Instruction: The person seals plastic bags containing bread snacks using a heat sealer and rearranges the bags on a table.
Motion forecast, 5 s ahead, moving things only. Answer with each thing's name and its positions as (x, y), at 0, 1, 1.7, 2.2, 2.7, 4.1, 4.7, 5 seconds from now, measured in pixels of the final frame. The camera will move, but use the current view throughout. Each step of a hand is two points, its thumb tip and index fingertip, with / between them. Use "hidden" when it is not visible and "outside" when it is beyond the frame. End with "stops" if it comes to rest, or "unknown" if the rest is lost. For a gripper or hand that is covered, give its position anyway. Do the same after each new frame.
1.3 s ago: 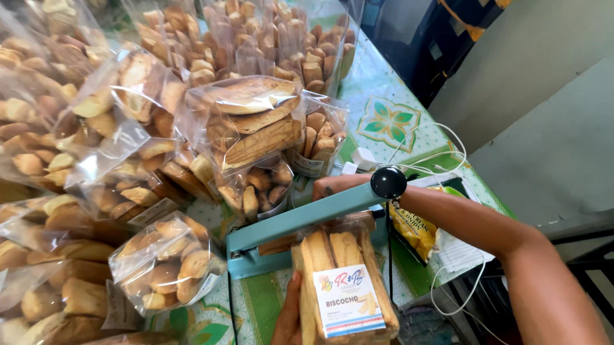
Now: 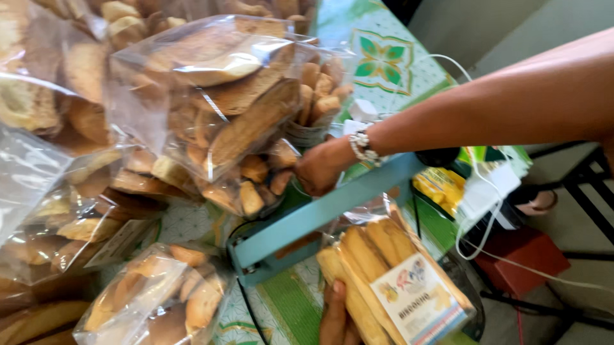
clear bag of biscocho bread sticks: (393, 278) (363, 256) (372, 260) (372, 264) (376, 265) (384, 277) (378, 272) (378, 286)
teal heat sealer with lever: (326, 220) (322, 223) (328, 229) (328, 234) (331, 234) (328, 232) (328, 232) (353, 246)
left hand: (336, 282)/(348, 260) (323, 261)/(338, 236) (327, 270)/(346, 242) (330, 271)/(349, 244) (330, 275)/(350, 247) (336, 286)/(356, 257) (331, 283)/(350, 255) (335, 298)/(342, 266)
right hand: (318, 194)/(324, 186) (325, 190)/(315, 198) (307, 207)/(304, 204) (313, 220)/(302, 207) (317, 221)/(304, 208) (317, 223)/(303, 209) (320, 225)/(306, 211) (350, 221)/(341, 202)

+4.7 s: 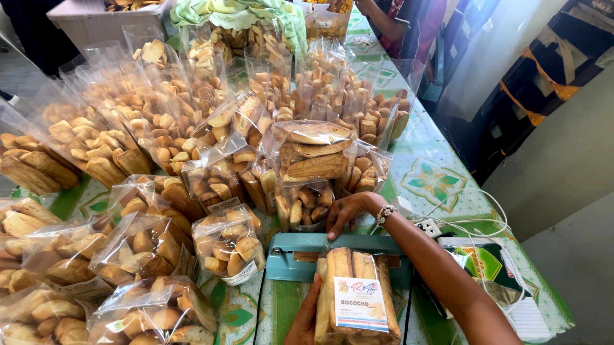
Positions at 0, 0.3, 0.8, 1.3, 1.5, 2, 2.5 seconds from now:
clear bag of biscocho bread sticks: (356, 294) (355, 320) outside (329, 337) (325, 325) (320, 325) (315, 322)
left hand: (319, 277)/(342, 273) (318, 298)/(337, 292) outside/(337, 290) (319, 331)/(321, 319) (310, 313)/(306, 307) (302, 323)/(285, 313) (291, 344)/(289, 313)
right hand: (330, 237)/(329, 235) (342, 224)/(345, 217) (349, 304)/(353, 298) (333, 326)/(335, 324) (331, 311)/(338, 302) (351, 307)/(353, 299) (355, 325)/(338, 304)

